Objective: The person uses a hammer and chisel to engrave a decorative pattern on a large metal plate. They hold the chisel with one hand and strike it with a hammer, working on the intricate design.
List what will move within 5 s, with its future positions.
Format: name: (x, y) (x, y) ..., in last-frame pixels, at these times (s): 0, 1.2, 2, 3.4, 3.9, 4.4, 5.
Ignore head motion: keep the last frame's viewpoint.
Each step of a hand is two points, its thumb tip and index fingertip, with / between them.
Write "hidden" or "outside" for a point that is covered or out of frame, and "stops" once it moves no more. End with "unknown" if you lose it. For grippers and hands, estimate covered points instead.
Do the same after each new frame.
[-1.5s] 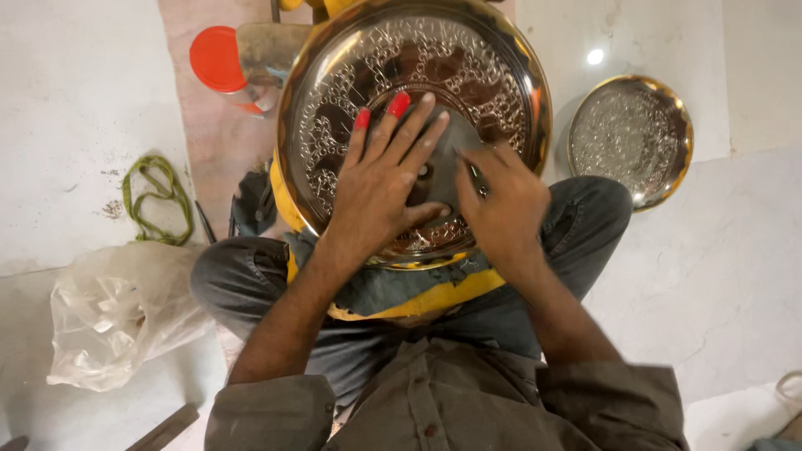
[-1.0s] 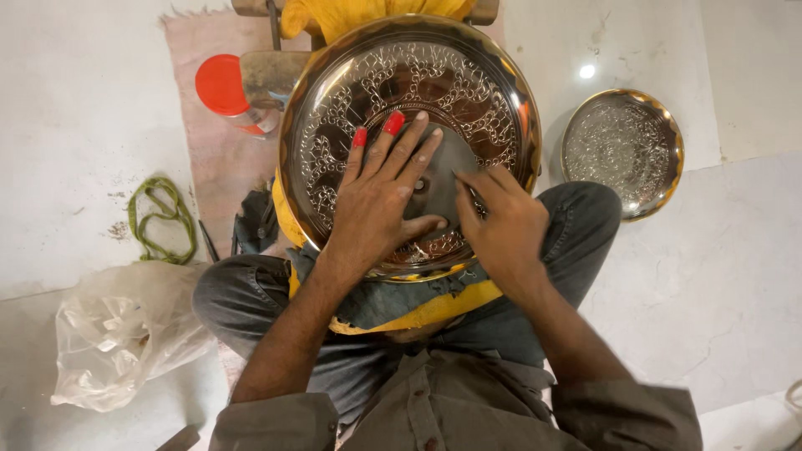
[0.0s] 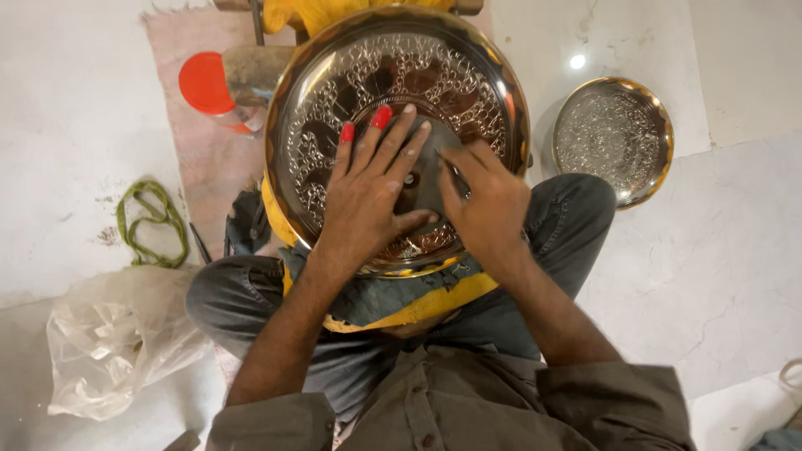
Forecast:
grey metal disc with centre hole: (412, 178) (414, 179) (408, 180) (411, 186) (414, 198) (161, 109) (185, 105)
small engraving chisel: (457, 179) (477, 212) (430, 225) (460, 210) (466, 206) (520, 196) (481, 220)
left hand: (430, 227)/(425, 127) (432, 227)/(428, 127) (420, 222)/(427, 204) (399, 187)/(357, 153) (386, 194)/(382, 191) (104, 99)/(99, 116) (142, 98)/(175, 95)
right hand: (448, 174)/(451, 161) (465, 205)/(466, 190) (444, 216)/(427, 214) (435, 228)/(457, 179) (436, 226)/(469, 169) (507, 202)/(516, 177) (486, 232)/(476, 211)

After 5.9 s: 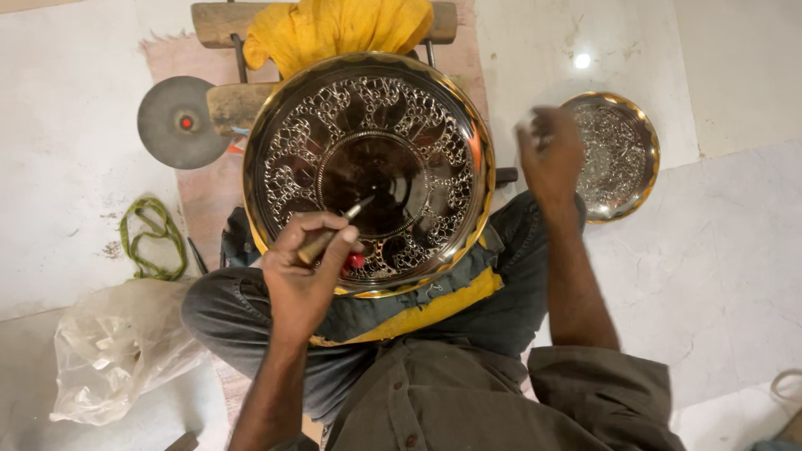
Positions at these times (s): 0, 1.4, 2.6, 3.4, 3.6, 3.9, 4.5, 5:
small engraving chisel: (333, 231) (407, 200) (429, 213) (431, 214) (429, 217) (435, 213) (431, 218) (426, 217)
wooden mallet stick: (505, 175) (551, 243) (503, 184) (525, 181) (491, 201) (515, 185) (495, 205) (490, 206)
left hand: (348, 233)/(339, 213) (416, 225)/(415, 184) (431, 234)/(437, 199) (430, 235)/(437, 200) (433, 233)/(436, 202) (431, 235)/(439, 197) (433, 236)/(441, 205) (432, 235)/(438, 208)
right hand: (516, 120)/(531, 102) (519, 255)/(548, 218) (531, 231)/(537, 174) (534, 227)/(541, 164) (543, 231)/(528, 180) (537, 235)/(537, 178) (539, 236)/(529, 188) (533, 242)/(527, 191)

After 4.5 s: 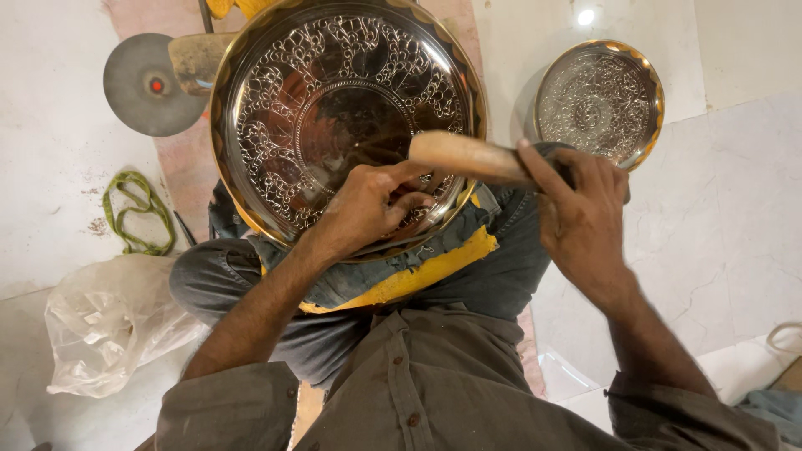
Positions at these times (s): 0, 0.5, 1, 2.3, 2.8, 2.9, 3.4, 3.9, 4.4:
small engraving chisel: (427, 183) (422, 182) (429, 181) (438, 189) (444, 192) (445, 194) (440, 197) (445, 197) (435, 182)
wooden mallet stick: (491, 163) (486, 162) (497, 165) (500, 184) (534, 198) (522, 199) (501, 204) (501, 194) (493, 175)
left hand: (429, 201)/(437, 169) (428, 201)/(433, 172) (424, 202)/(443, 168) (421, 204)/(454, 171) (420, 204)/(455, 181) (420, 203)/(454, 179) (420, 203)/(458, 179) (419, 206)/(458, 184) (421, 201)/(443, 169)
right hand: (538, 196)/(527, 147) (532, 203)/(525, 150) (519, 208)/(532, 153) (519, 225)/(532, 178) (516, 227)/(543, 181) (515, 228)/(548, 186) (518, 238)/(529, 198) (511, 245)/(527, 195) (513, 228)/(530, 175)

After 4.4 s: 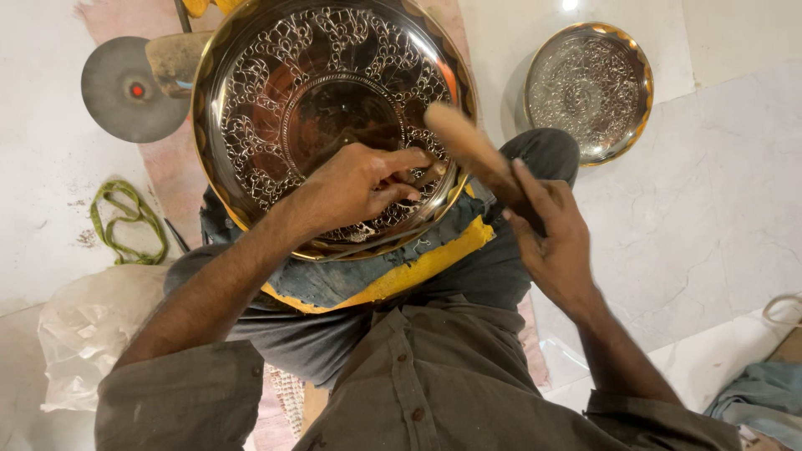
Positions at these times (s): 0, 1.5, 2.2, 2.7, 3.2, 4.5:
small engraving chisel: (429, 174) (431, 185) (440, 187) (443, 193) (436, 194) (436, 188)
wooden mallet stick: (486, 164) (489, 186) (527, 191) (542, 200) (490, 205) (490, 199)
left hand: (416, 194)/(436, 161) (422, 198)/(450, 169) (415, 189)/(455, 173) (418, 198)/(456, 175) (424, 200)/(460, 180) (418, 193)/(459, 173)
right hand: (509, 216)/(523, 162) (499, 226)/(521, 176) (507, 229)/(531, 188) (506, 230)/(536, 190) (506, 237)/(528, 203) (503, 233)/(528, 192)

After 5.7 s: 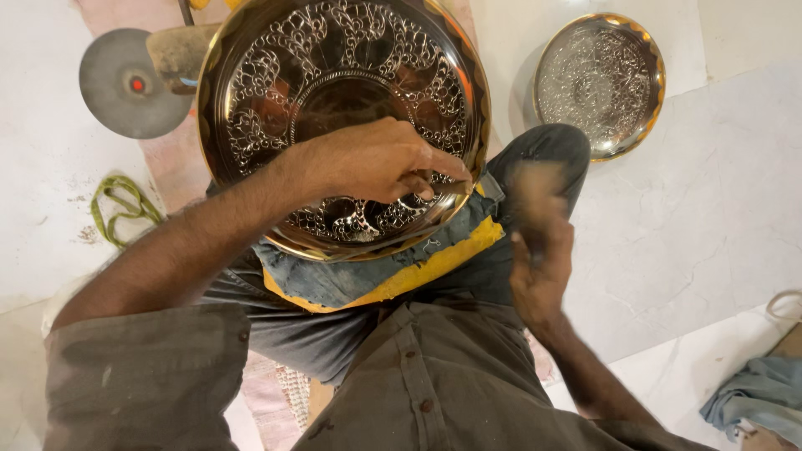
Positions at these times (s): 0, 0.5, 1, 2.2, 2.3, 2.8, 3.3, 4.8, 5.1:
small engraving chisel: (451, 188) (428, 131) (389, 149) (406, 145) (406, 149) (410, 145) (414, 144) (391, 153) (393, 151)
wooden mallet stick: (534, 207) (520, 178) (448, 127) (451, 81) (429, 116) (436, 107) (496, 77) (430, 109) (420, 98)
left hand: (429, 193)/(469, 179) (420, 156)/(439, 117) (396, 175)/(384, 138) (405, 174)/(404, 128) (405, 173)/(405, 129) (409, 170)/(411, 133) (408, 174)/(416, 124) (401, 174)/(388, 139) (399, 174)/(387, 134)
right hand: (522, 240)/(558, 205) (516, 234)/(540, 183) (509, 170)/(492, 120) (509, 143)/(493, 79) (509, 142)/(474, 96) (505, 157)/(483, 101) (506, 157)/(501, 91) (498, 128)/(468, 93) (496, 124)/(463, 85)

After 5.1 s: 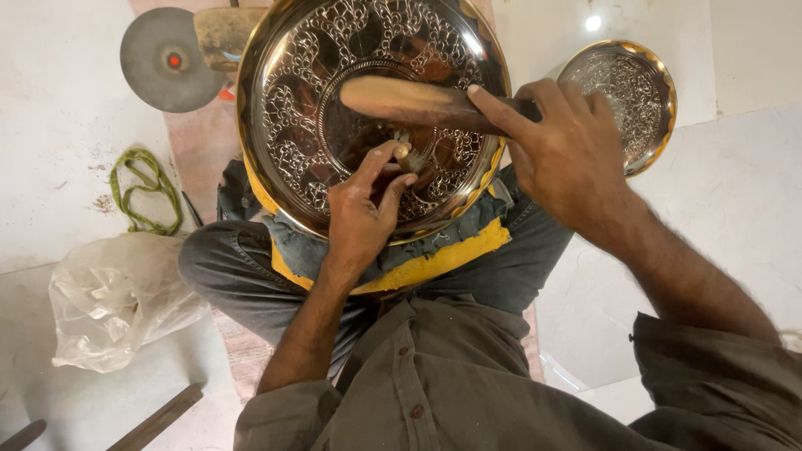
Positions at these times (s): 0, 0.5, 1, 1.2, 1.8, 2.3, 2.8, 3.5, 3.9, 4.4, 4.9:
wooden mallet stick: (436, 106) (415, 111) (420, 124) (430, 89) (423, 120) (429, 122) (437, 111) (451, 130) (440, 114) (417, 90) (436, 69)
left hand: (408, 178)/(401, 138) (407, 176)/(401, 137) (406, 176)/(403, 139) (407, 176)/(401, 137) (406, 172)/(406, 133) (406, 175)/(407, 137) (407, 174)/(410, 132) (409, 183)/(401, 146) (403, 180)/(391, 150) stops
right hand: (507, 139)/(479, 98) (504, 130)/(458, 88) (509, 135)/(457, 105) (493, 141)/(475, 81) (507, 143)/(466, 104) (509, 148)/(473, 107) (511, 156)/(488, 102) (514, 162)/(492, 120) (519, 134)/(476, 93) (480, 139)/(450, 82) (490, 135)/(461, 76)

